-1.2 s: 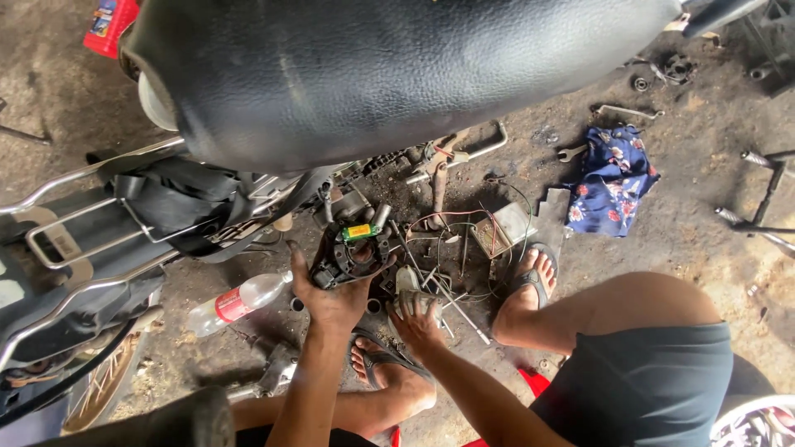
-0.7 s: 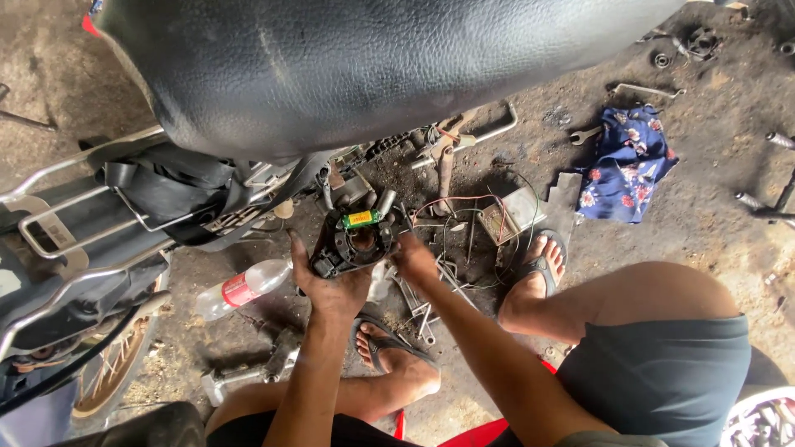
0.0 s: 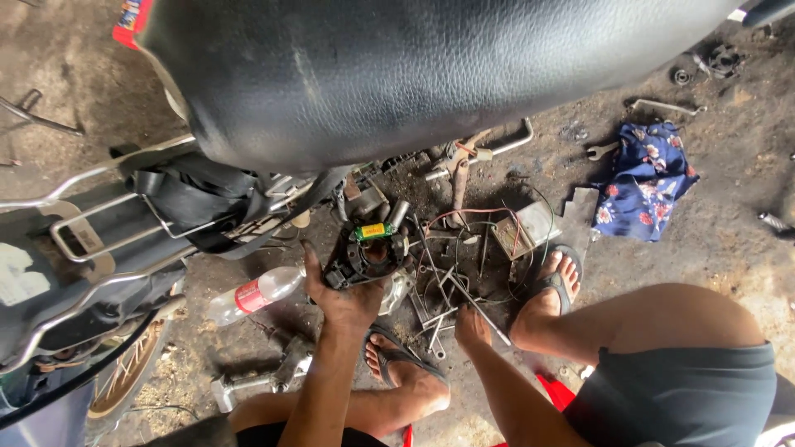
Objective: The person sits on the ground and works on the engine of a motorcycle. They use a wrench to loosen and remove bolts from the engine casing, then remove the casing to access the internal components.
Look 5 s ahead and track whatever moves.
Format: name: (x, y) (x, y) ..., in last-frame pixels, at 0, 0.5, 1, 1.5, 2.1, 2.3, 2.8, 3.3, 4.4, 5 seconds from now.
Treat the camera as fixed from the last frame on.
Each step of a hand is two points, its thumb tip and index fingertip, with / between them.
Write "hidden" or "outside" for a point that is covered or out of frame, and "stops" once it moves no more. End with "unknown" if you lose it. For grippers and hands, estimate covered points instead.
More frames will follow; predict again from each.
black stator plate with green and yellow coil: (369, 252) (350, 248) (322, 254) (323, 253) (328, 251) (327, 251) (325, 253) (331, 248) (333, 254) (339, 252)
dark-handled screwdriver: hidden hidden (394, 238) (384, 234) (382, 244) (383, 240) (378, 244) (379, 241) hidden hidden
left hand: (301, 245)/(363, 210) (305, 271)/(340, 233) (262, 264)/(307, 239) (256, 260)/(311, 212) (276, 260)/(316, 221) (276, 259)/(310, 220) (287, 259)/(312, 216) (289, 252)/(316, 224) (270, 261)/(319, 213) (279, 256)/(328, 216)
right hand: (461, 309)/(463, 309) (397, 235)/(394, 227) (401, 233)/(394, 234) (387, 237)/(385, 237) (385, 247)/(379, 239) (385, 246)/(375, 242) (383, 242)/(375, 249) (393, 243)/(376, 233) (359, 211)/(356, 161) (349, 230)/(333, 190)

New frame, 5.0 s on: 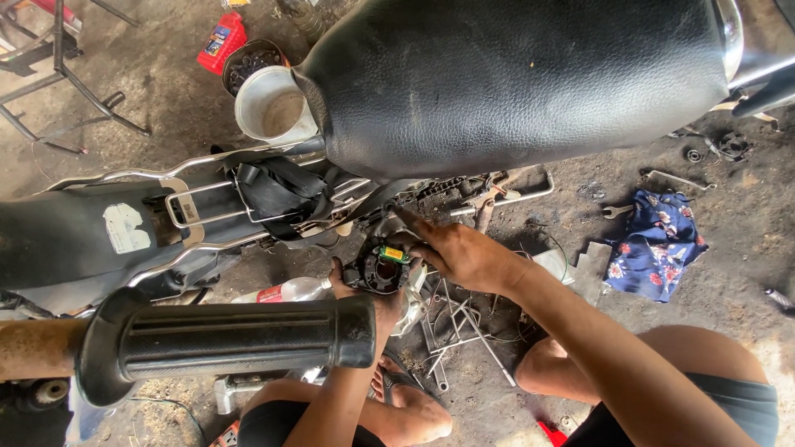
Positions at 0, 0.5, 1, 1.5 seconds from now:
left hand: (332, 262)/(377, 234) (343, 261)/(369, 231) (350, 265)/(369, 239) (351, 265)/(369, 240)
right hand: (410, 245)/(399, 210) (429, 250)/(427, 253) (421, 253)/(420, 258) (421, 250)/(423, 261)

